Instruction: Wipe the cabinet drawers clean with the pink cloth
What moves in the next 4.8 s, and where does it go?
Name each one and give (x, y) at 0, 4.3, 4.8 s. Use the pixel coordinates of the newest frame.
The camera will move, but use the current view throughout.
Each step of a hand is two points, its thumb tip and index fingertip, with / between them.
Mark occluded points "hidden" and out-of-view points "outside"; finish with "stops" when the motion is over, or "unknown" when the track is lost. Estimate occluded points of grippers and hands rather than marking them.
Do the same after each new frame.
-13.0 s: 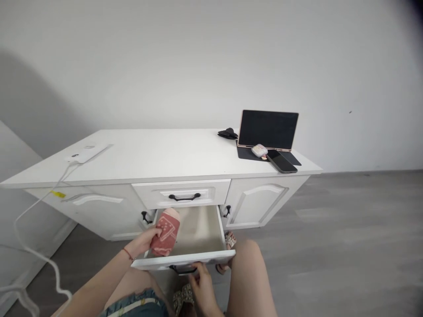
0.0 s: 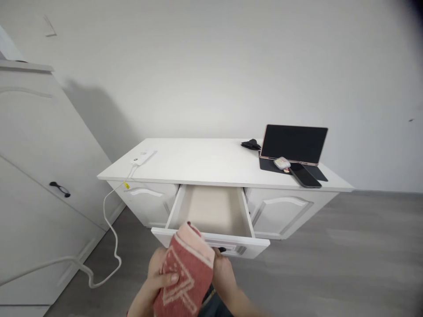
pink patterned cloth: (186, 273) (204, 193) (201, 197)
left hand: (181, 266)/(184, 252) (197, 197)/(208, 189) (195, 197)/(200, 192)

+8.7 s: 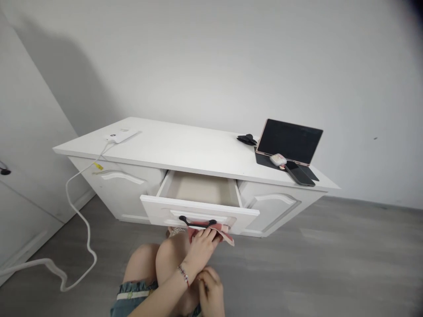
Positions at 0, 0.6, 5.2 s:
pink patterned cloth: (215, 232) (159, 217) outside
white drawer with black handle: (198, 214) (200, 213) (203, 189)
left hand: (216, 243)/(220, 237) (160, 228)/(168, 224) outside/(155, 304)
right hand: (205, 273)/(199, 280) (200, 231)/(197, 221) (199, 283)/(190, 264)

